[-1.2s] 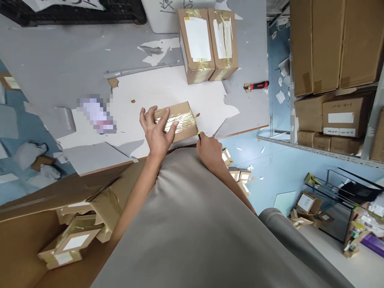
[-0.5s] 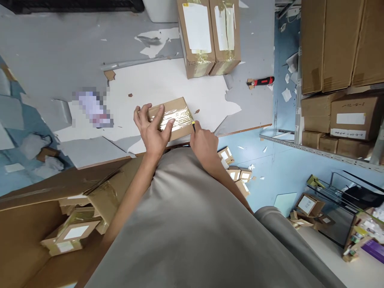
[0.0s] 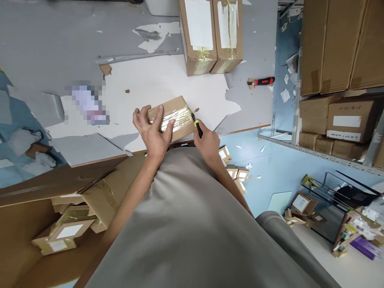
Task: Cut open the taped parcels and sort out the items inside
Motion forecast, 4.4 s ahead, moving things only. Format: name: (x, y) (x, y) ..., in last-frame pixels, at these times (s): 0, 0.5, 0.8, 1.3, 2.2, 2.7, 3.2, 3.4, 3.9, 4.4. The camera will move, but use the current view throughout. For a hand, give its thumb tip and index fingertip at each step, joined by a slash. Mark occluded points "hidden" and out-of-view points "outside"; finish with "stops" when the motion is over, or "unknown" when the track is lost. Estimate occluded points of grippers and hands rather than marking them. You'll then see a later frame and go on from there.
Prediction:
small taped cardboard box: (171, 119) (155, 126) (144, 132) (165, 120) (165, 120) (167, 121) (162, 122) (155, 123) (175, 117) (167, 123)
yellow and black utility knife: (197, 126) (204, 119) (186, 121) (198, 115) (151, 126) (215, 117) (204, 124) (198, 122) (197, 113) (186, 121)
left hand: (173, 120)/(163, 107) (145, 131)/(135, 115) (119, 143)/(117, 131) (149, 130)/(137, 115) (146, 129)/(144, 119) (146, 127)/(144, 119) (137, 127)/(132, 120) (125, 127)/(120, 122) (159, 128)/(155, 122) (147, 117)/(142, 111)
right hand: (197, 129)/(196, 120) (202, 113)/(199, 115) (183, 115)/(183, 120) (195, 117)/(195, 116) (150, 128)/(151, 126) (209, 119)/(206, 118) (200, 123)/(198, 120) (194, 119)/(194, 121) (193, 115)/(192, 112) (182, 125)/(182, 117)

